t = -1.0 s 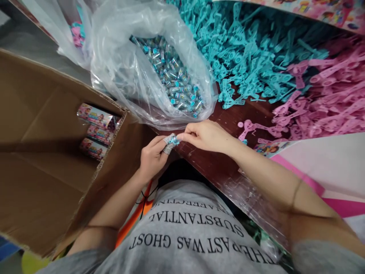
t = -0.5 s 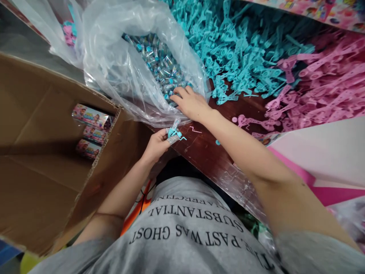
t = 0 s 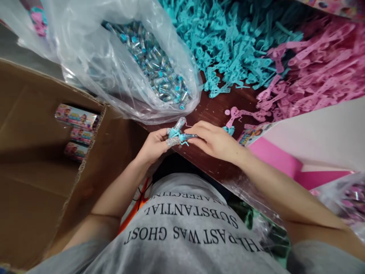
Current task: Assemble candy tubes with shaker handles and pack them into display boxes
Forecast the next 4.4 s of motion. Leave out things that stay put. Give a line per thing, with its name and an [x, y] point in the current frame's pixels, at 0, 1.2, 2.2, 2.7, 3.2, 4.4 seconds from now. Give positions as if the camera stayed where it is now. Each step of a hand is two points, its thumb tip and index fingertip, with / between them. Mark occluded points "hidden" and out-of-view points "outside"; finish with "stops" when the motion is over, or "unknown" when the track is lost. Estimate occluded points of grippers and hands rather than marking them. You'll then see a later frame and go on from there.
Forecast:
teal shaker handle: [176, 135] [239, 158] [273, 135] [265, 131] [271, 131] [271, 131]
teal shaker handle: [229, 131] [229, 131] [229, 131] [229, 131] hidden [177, 129]
clear candy tube with blue cap: [180, 124] [255, 155] [290, 135] [276, 128] [283, 135] [283, 135]
clear candy tube with blue cap: [190, 136] [254, 169] [289, 137] [276, 135] hidden hidden
clear candy tube with blue cap: hidden hidden hidden hidden [191, 90] [184, 124]
left hand: [181, 142]/[178, 136] [251, 169]/[245, 158] [252, 169]/[265, 167] [255, 158]/[255, 148] [214, 128]/[218, 124] [172, 133]/[179, 129]
right hand: [191, 141]/[183, 135] [272, 173]/[268, 152] [280, 136]/[278, 129] [270, 138]/[273, 131] [186, 92]/[186, 87] [178, 128]/[184, 122]

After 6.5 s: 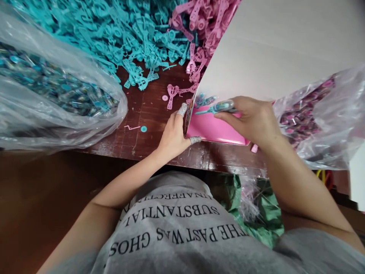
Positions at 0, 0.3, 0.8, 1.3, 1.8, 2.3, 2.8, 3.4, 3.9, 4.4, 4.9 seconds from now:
teal shaker handle: [208, 111] [203, 110] [199, 109] hidden hidden hidden hidden hidden hidden hidden hidden
teal shaker handle: hidden hidden hidden hidden [141, 132] [129, 130] [118, 137] [111, 152] [107, 150] [104, 151] [115, 147]
clear candy tube with blue cap: [225, 104] [212, 104] [207, 104] hidden hidden hidden hidden hidden hidden hidden hidden
clear candy tube with blue cap: [226, 109] [216, 109] [208, 108] hidden hidden hidden hidden hidden hidden hidden hidden
clear candy tube with blue cap: hidden hidden hidden hidden hidden [105, 101] [120, 127] [117, 146] [110, 146] [105, 138] [117, 134]
clear candy tube with blue cap: hidden hidden hidden hidden hidden hidden hidden hidden hidden [96, 103] [131, 144]
left hand: [204, 140]/[186, 106] [197, 135]/[188, 111] [195, 137]/[188, 117] [144, 82]/[141, 70] [136, 132]/[141, 130] [132, 138]/[124, 131] [116, 144]/[87, 130] [113, 156]/[123, 155] [106, 156]/[115, 148] [114, 153]/[116, 146] [123, 151]/[130, 146]
right hand: [211, 117]/[214, 113] [205, 111]/[210, 110] [201, 111]/[207, 103] [194, 115]/[199, 94] [87, 99]/[93, 97] [105, 104]/[95, 96] [114, 129]/[122, 122] [120, 150]/[114, 144] [98, 139]/[127, 146] [87, 103]/[94, 104] [133, 147]/[127, 141]

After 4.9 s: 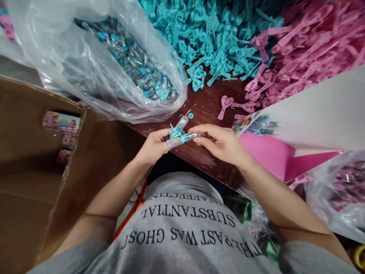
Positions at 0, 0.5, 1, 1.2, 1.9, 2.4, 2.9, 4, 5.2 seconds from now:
teal shaker handle: [176, 133] [195, 139] [264, 156] [269, 143] [255, 136] [258, 136] hidden hidden hidden
clear candy tube with blue cap: [182, 123] [207, 132] [289, 168] [281, 152] [261, 135] [268, 134] hidden hidden hidden
clear candy tube with blue cap: [191, 136] [213, 146] [288, 178] [281, 155] hidden hidden hidden hidden hidden
clear candy tube with blue cap: hidden hidden hidden hidden hidden hidden hidden [164, 87] [191, 128]
left hand: [186, 140]/[184, 137] [204, 148]/[200, 144] [250, 144]/[238, 132] [280, 124]/[269, 99] [287, 108]/[272, 111] [284, 95]/[264, 111] [290, 115]/[287, 97] [215, 110]/[210, 97] [182, 129]/[186, 131]
right hand: [193, 139]/[187, 132] [225, 143]/[210, 140] [280, 164]/[271, 148] [277, 153]/[271, 144] [263, 142]/[262, 139] [268, 138]/[268, 143] [264, 135]/[260, 135] [168, 85]/[162, 85] [189, 132]/[183, 127]

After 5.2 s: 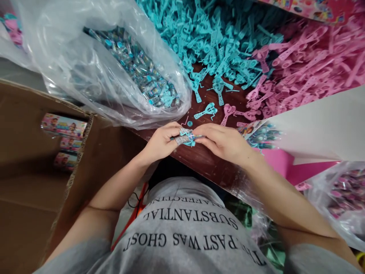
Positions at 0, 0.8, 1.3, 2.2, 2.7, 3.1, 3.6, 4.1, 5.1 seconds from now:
teal shaker handle: [187, 137] [153, 135] [183, 139] [232, 182] [253, 155] [253, 149] hidden hidden hidden
teal shaker handle: [208, 111] [208, 111] [208, 111] [208, 111] [208, 111] [216, 109] [175, 135] [151, 137] [148, 136]
clear candy tube with blue cap: [197, 137] [151, 123] [194, 129] [252, 192] [265, 158] hidden hidden hidden hidden
clear candy tube with blue cap: hidden [158, 97] [199, 144] [252, 195] [265, 161] hidden hidden hidden hidden
clear candy tube with blue cap: hidden hidden hidden hidden hidden hidden hidden [160, 116] [149, 125]
left hand: [188, 138]/[192, 139] [163, 138]/[155, 137] [190, 146]/[187, 143] [243, 184]/[240, 169] [243, 156]/[239, 130] [208, 113]/[212, 99] [177, 136]/[178, 131] [152, 137]/[154, 138] [151, 137]/[152, 137]
right hand: [196, 141]/[190, 136] [160, 105]/[154, 97] [197, 148]/[193, 142] [256, 187]/[241, 176] [258, 159]/[262, 158] [265, 154]/[259, 155] [193, 115]/[188, 110] [164, 116]/[160, 113] [163, 109]/[158, 105]

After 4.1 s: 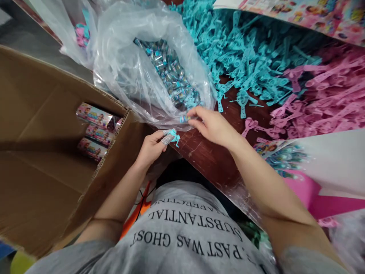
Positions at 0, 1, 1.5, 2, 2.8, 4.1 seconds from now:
teal shaker handle: [173, 136] [170, 135] [183, 144] [208, 161] [302, 198] [275, 174]
clear candy tube with blue cap: [185, 119] [172, 125] [189, 134] [219, 157] [326, 211] [276, 169]
clear candy tube with blue cap: hidden [183, 106] [197, 147] [223, 168] [326, 215] hidden
left hand: [175, 136]/[175, 138] [173, 136]/[173, 137] [191, 151]/[188, 145] [213, 168]/[212, 162] [285, 185]/[282, 152] [285, 151]/[291, 139]
right hand: [189, 119]/[184, 115] [186, 113]/[182, 108] [199, 150]/[194, 145] [222, 171]/[217, 167] [298, 205]/[293, 192] [278, 179]/[270, 173]

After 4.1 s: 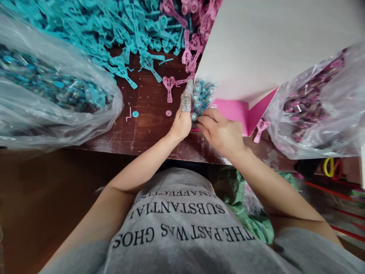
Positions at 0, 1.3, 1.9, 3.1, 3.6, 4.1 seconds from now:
teal shaker handle: hidden hidden [118, 122] [109, 141] [89, 144] [89, 148]
clear candy tube with blue cap: hidden [83, 96] [115, 107] [113, 136] [79, 134] [89, 134]
clear candy tube with blue cap: hidden hidden hidden hidden [77, 98] [119, 136]
right hand: [197, 124]/[197, 122] [82, 97]/[75, 87] [114, 111]/[106, 102] [104, 134]/[122, 136] [76, 101]/[72, 98] [117, 144]/[113, 135]

